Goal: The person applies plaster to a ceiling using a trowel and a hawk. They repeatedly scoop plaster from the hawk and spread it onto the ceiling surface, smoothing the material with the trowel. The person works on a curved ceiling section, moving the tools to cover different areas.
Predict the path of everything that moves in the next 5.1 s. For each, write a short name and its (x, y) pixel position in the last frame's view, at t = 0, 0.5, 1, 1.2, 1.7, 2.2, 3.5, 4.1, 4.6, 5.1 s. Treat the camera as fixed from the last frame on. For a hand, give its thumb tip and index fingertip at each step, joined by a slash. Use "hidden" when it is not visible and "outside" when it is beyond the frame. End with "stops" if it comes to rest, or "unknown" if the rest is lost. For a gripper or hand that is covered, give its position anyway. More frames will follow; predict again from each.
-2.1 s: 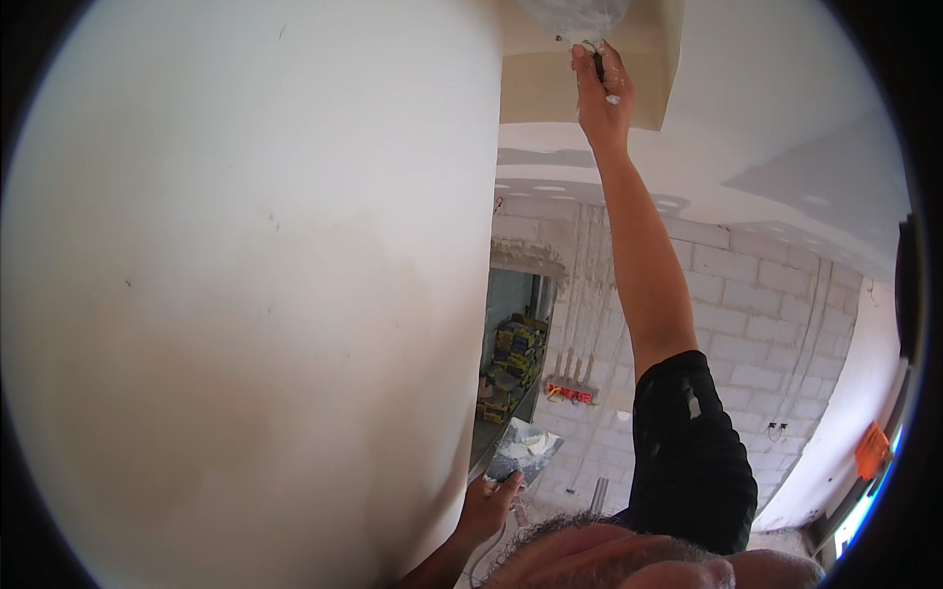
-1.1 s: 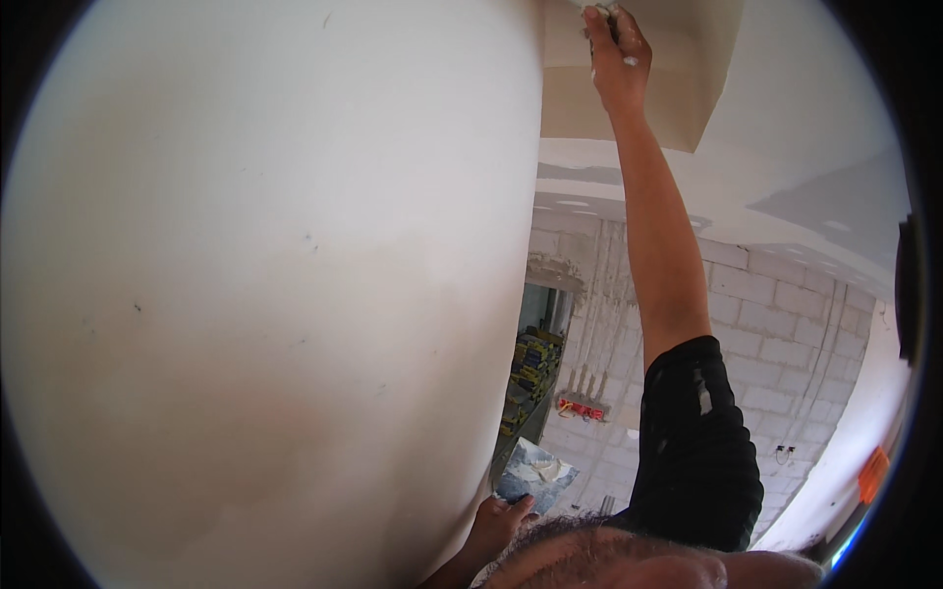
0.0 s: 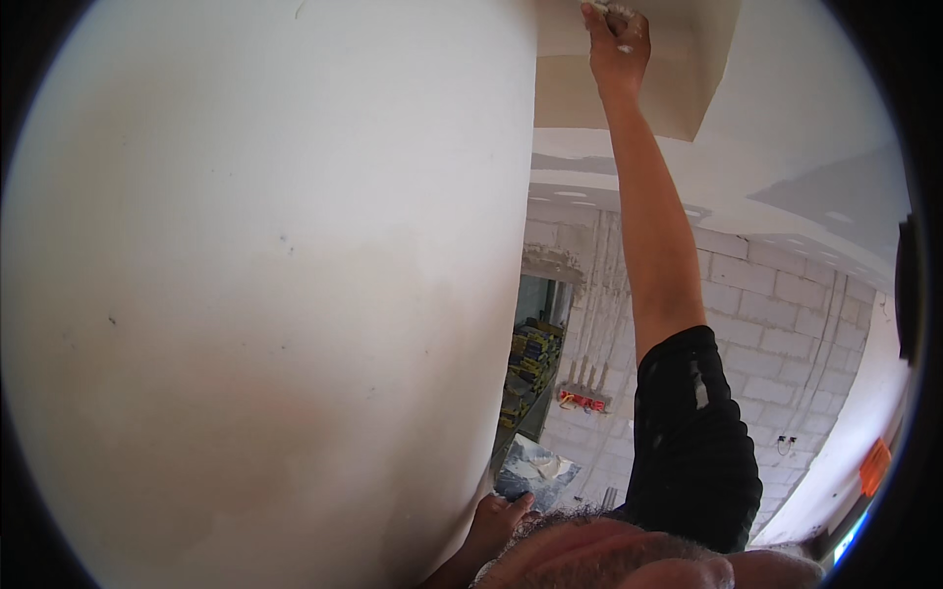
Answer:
metal putty trowel with yellow-black handle: (611, 10) (607, 15) (613, 25) (603, 6) (593, 5) (592, 15) (596, 46) outside stops
left hand: (530, 496)/(529, 513) (528, 496)/(530, 509) (527, 495)/(526, 513) (529, 494)/(528, 513) (533, 501)/(510, 515) (534, 495)/(506, 511) (530, 497)/(506, 512) (528, 496)/(515, 505) (532, 493)/(509, 512) (530, 496)/(508, 509)
right hand: (592, 10)/(608, 14) (594, 28)/(617, 35) (602, 45)/(622, 50) (593, 23)/(614, 27) outside (567, 4)/(589, 12) (586, 65)/(605, 73) outside outside outside

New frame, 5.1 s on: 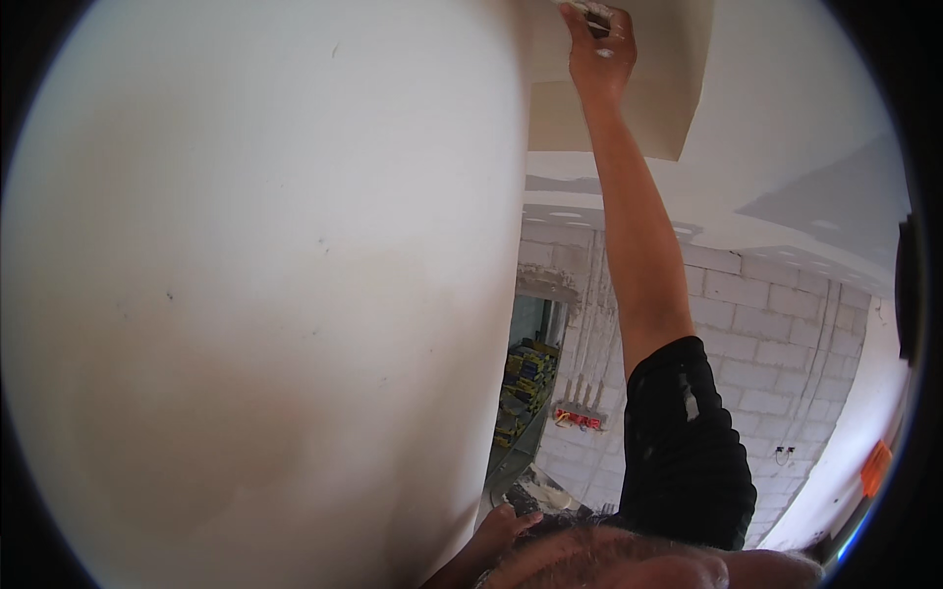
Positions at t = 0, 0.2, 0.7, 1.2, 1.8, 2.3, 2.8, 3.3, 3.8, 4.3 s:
metal putty trowel with yellow-black handle: (592, 12) (589, 12) (597, 39) (600, 55) (602, 34) outside outside outside outside (586, 6)
right hand: (570, 5)/(585, 6) (571, 16)/(594, 21) (586, 54)/(610, 59) (603, 79)/(621, 86) (598, 58)/(614, 59) outside outside outside outside (564, 1)/(582, 3)

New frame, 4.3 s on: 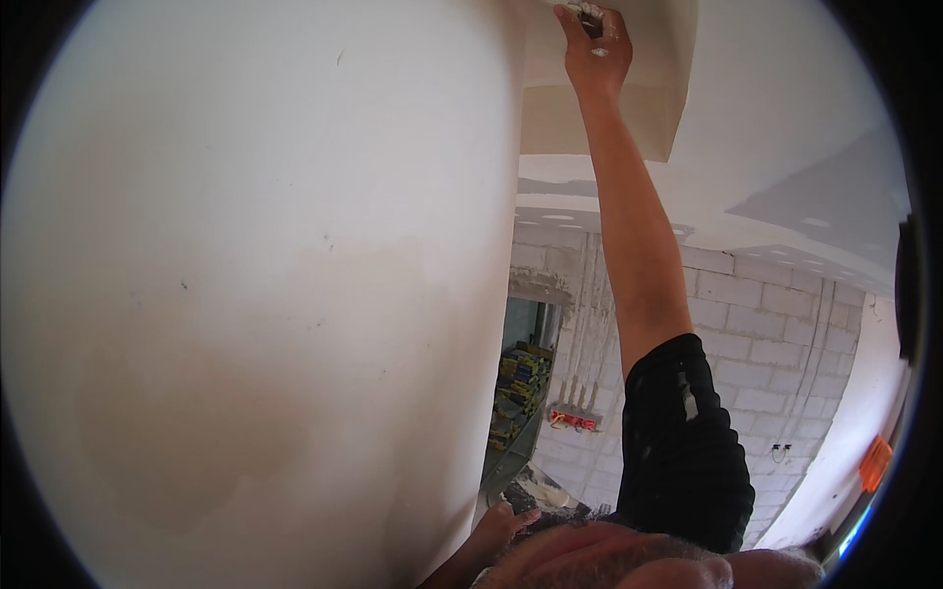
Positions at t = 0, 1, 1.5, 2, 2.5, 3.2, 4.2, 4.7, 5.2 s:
metal putty trowel with yellow-black handle: (585, 13) outside (602, 4) (601, 26) (610, 56) (626, 263) (594, 533) (612, 464) (597, 195)
left hand: (541, 513)/(515, 528) (537, 514)/(517, 528) (536, 512)/(510, 531) (537, 512)/(512, 531) (538, 515)/(513, 531) (532, 509)/(527, 506) (518, 506)/(528, 496) (519, 504)/(523, 493) (512, 500)/(516, 499)
right hand: (564, 8)/(581, 10) outside outside (594, 41)/(608, 41) (606, 81)/(618, 80) (640, 290)/(630, 284) (592, 511)/(580, 523) (618, 465)/(612, 475) (604, 223)/(586, 217)

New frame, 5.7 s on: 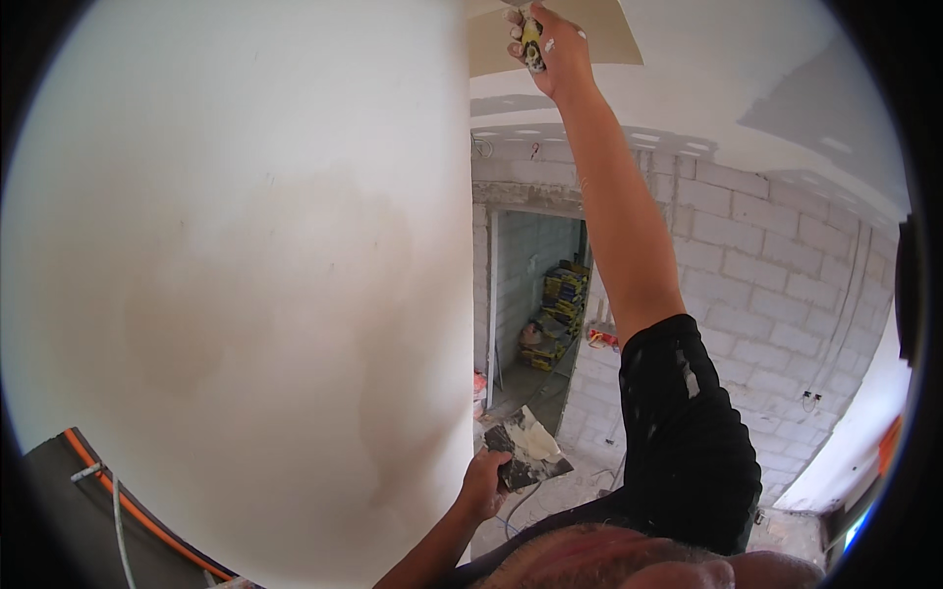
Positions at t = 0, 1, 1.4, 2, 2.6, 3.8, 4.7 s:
metal putty trowel with yellow-black handle: (528, 27) outside (539, 5) outside outside outside outside
left hand: (507, 454)/(511, 447) (511, 453)/(516, 446) (511, 454)/(518, 448) (517, 453)/(521, 448) (518, 453)/(521, 447) (522, 452)/(528, 447) (521, 448)/(529, 439)
right hand: (539, 5)/(524, 11) outside outside (566, 7)/(551, 3) outside outside outside

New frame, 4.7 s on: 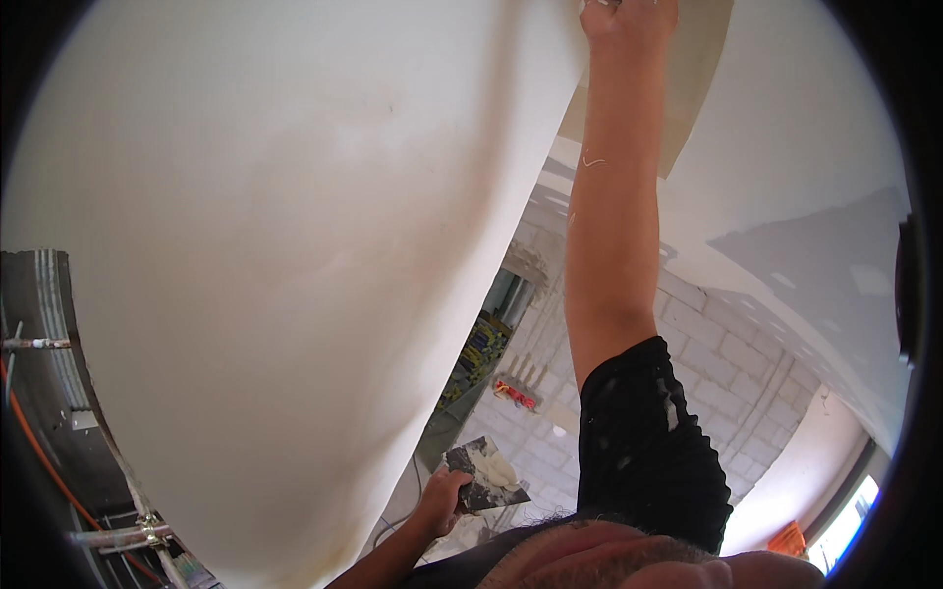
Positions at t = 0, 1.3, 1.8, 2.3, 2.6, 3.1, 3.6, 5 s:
metal putty trowel with yellow-black handle: (609, 3) (546, 466) (500, 472) (484, 390) (427, 413) (362, 436) (363, 468) (351, 499)
flat rectangular metal hawk with plaster: (485, 476) (484, 470) (468, 473) (422, 484) (373, 567) outside outside hidden
left hand: (468, 474)/(473, 468) (459, 468)/(470, 467) (447, 475)/(448, 460) (412, 491)/(405, 470) (376, 585)/(363, 553) outside outside unknown
right hand: outside (551, 494)/(535, 487) (508, 489)/(506, 470) (485, 420)/(472, 410) (448, 433)/(430, 432) (392, 458)/(361, 453) (389, 478)/(361, 474) (355, 494)/(342, 495)

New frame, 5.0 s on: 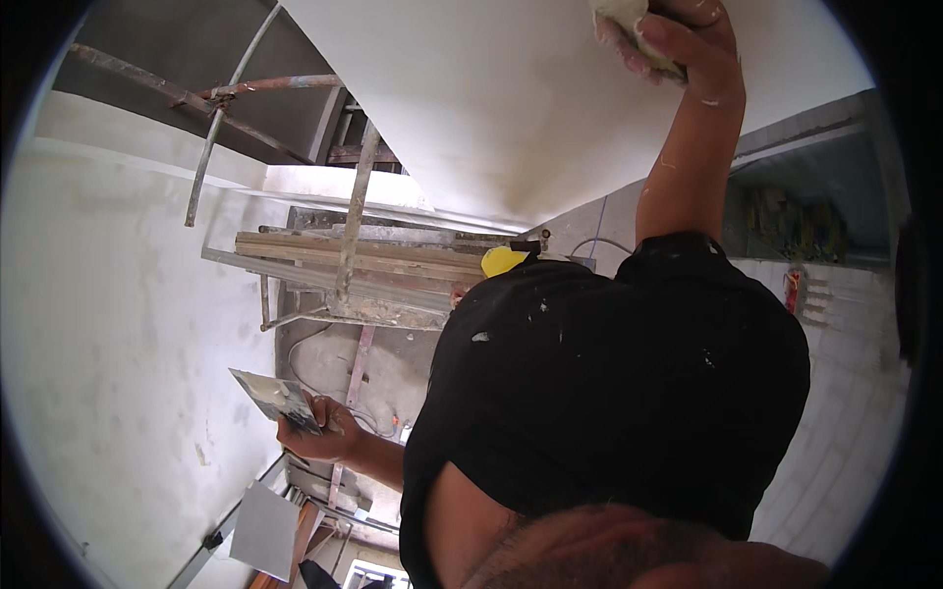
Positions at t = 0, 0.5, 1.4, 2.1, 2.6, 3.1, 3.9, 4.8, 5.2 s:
metal putty trowel with yellow-black handle: (626, 27) (209, 82) (169, 94) (132, 80) hidden hidden hidden hidden hidden
flat rectangular metal hawk with plaster: (277, 399) (303, 347) (307, 351) (306, 360) (323, 378) (326, 371) (369, 370) (338, 362) (334, 351)
left hand: (276, 418)/(277, 395) (317, 389)/(313, 366) (323, 385)/(327, 357) (332, 391)/(322, 363) (356, 394)/(337, 387) (354, 366)/(338, 378) (403, 374)/(376, 388) (378, 358)/(357, 371) (378, 341)/(351, 361)
right hand: (641, 26)/(617, 6) (302, 75)/(250, 93) (264, 80)/(232, 106) (203, 77)/(167, 105) (125, 70)/(86, 101) unknown

